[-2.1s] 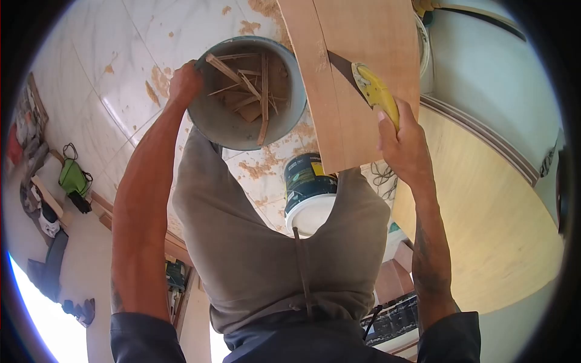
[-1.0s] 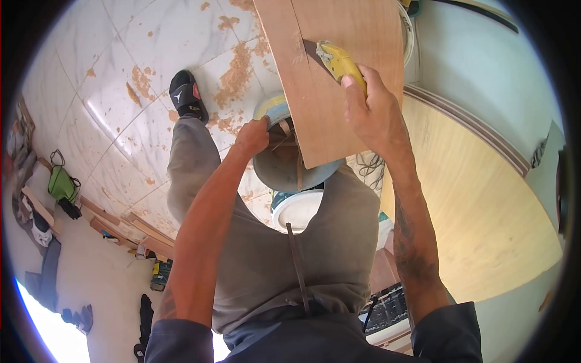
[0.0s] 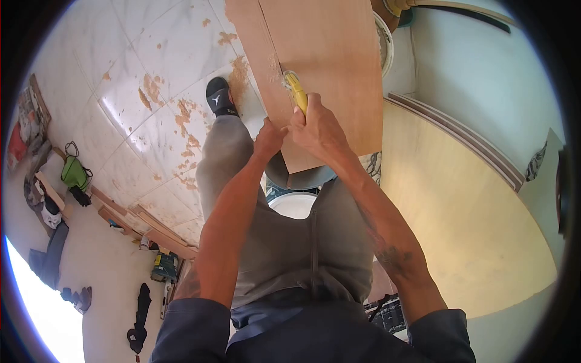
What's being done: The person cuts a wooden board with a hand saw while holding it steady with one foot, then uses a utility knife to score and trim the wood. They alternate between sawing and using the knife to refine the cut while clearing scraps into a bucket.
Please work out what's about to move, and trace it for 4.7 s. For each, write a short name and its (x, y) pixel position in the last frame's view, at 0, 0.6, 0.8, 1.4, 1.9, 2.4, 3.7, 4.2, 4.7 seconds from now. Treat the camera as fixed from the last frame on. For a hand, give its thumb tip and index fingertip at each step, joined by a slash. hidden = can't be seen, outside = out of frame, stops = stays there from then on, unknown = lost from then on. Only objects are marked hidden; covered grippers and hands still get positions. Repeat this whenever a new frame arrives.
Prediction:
yellow-handled hand saw: (294, 88) (286, 77) (287, 81) (291, 84) (293, 82) (293, 99) (298, 89) (310, 101) (304, 103)
left hand: (288, 130)/(271, 122) (255, 101)/(247, 97) (251, 23)/(254, 3) (257, 47)/(258, 11) (252, 50)/(256, 12) (217, 113)/(206, 100) outside (320, 35)/(342, 36) (283, 35)/(328, 47)
right hand: (295, 109)/(307, 104) (282, 93)/(302, 100) (282, 94)/(294, 108) (287, 98)/(296, 116) (286, 97)/(292, 114) (294, 119)/(300, 127) (291, 103)/(292, 117) (297, 118)/(299, 138) (293, 122)/(301, 144)

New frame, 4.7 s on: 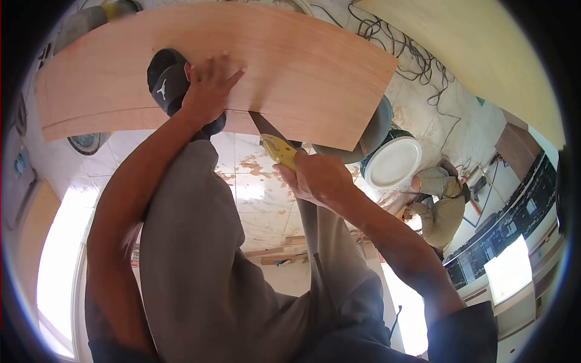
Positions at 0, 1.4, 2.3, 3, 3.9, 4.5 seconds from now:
yellow-handled hand saw: (275, 146) (313, 176) (262, 123) (302, 158) (266, 124) (268, 123)
right hand: (281, 173)/(307, 171) (325, 210)/(350, 205) (269, 137)/(288, 132) (313, 187)/(329, 177) (280, 139)/(289, 132) (286, 141)/(293, 133)

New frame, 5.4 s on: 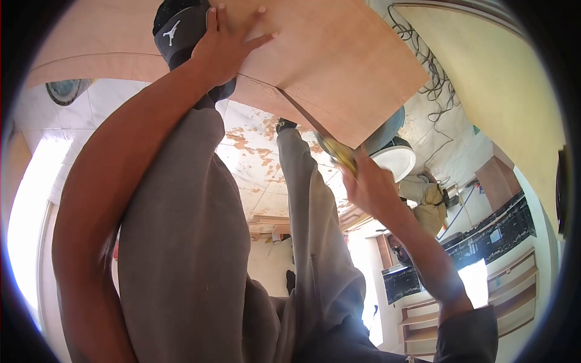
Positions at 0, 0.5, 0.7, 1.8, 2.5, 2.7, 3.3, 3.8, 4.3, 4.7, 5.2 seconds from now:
yellow-handled hand saw: (329, 142) (301, 118) (320, 136) (340, 155) (305, 110) (289, 100) (272, 92) (310, 152) (312, 149) (281, 96) (307, 109)
left hand: (228, 55)/(273, 32) (226, 55)/(274, 33) (227, 52)/(273, 32) (228, 55)/(274, 31) (222, 55)/(272, 33) (226, 55)/(276, 32) (227, 65)/(274, 37) (226, 59)/(273, 32) (228, 62)/(274, 31) (226, 58)/(272, 32) (353, 169)/(345, 151)
right hand: (340, 167)/(353, 163) (310, 147)/(315, 124) (333, 167)/(337, 143) (354, 190)/(362, 169) (315, 135)/(324, 118) (299, 121)/(311, 110) (274, 112)/(288, 103) (319, 196)/(309, 160) (321, 199)/(312, 162) (285, 125)/(281, 103) (311, 173)/(311, 165)

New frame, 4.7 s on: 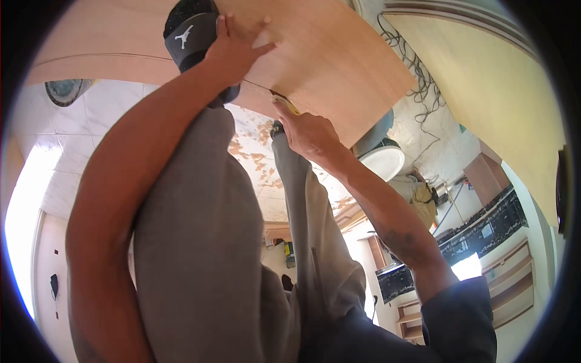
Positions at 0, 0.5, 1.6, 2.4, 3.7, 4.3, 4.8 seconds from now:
yellow-handled hand saw: (284, 101) (313, 112) hidden (324, 155) (289, 102) (295, 106) (290, 102)
left hand: (233, 64)/(276, 41) (356, 162)/(347, 147) (318, 88)/(305, 98) (235, 10)/outside (236, 10)/outside (237, 14)/outside (233, 14)/outside
right hand: (288, 127)/(284, 107) (315, 169)/(314, 162) (293, 128)/(299, 125) (340, 199)/(353, 177) (298, 122)/(280, 98) (314, 135)/(294, 111) (305, 124)/(283, 101)

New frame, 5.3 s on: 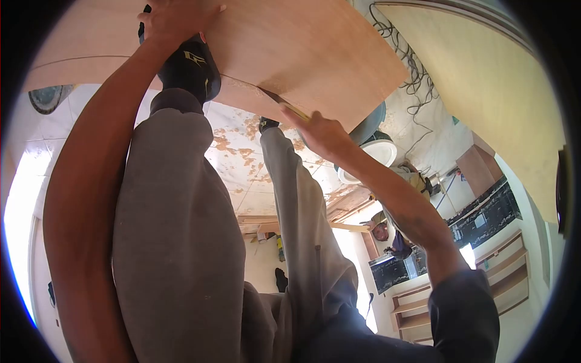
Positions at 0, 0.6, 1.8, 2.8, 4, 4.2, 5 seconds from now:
yellow-handled hand saw: (285, 104) (286, 103) (276, 96) (336, 147) (337, 146) (287, 104) (277, 95)
right hand: (309, 132)/(285, 107) (306, 131)/(283, 106) (293, 119)/(268, 96) (362, 185)/(342, 158) (366, 184)/(348, 160) (309, 132)/(291, 111) (290, 119)/(268, 93)

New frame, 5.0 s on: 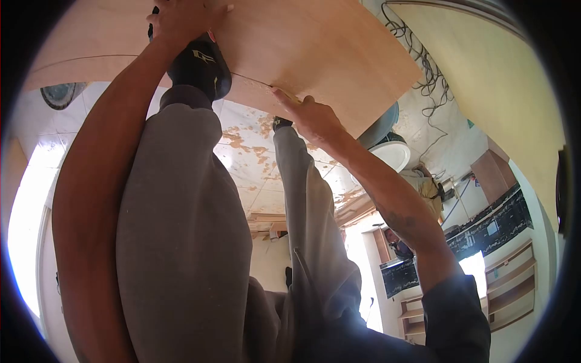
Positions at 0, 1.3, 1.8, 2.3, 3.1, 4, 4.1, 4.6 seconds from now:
yellow-handled hand saw: (288, 94) (301, 106) (292, 96) (300, 103) (306, 106) (321, 120) stops
left hand: (223, 9)/outside (224, 11)/outside (219, 8)/outside (223, 9)/outside (223, 8)/outside outside outside outside
right hand: (300, 118)/(279, 92) (315, 134)/(297, 107) (304, 116)/(284, 93) (315, 127)/(294, 103) (324, 131)/(307, 113) (350, 109)/(350, 94) (368, 117)/(367, 106) (365, 203)/(363, 200)

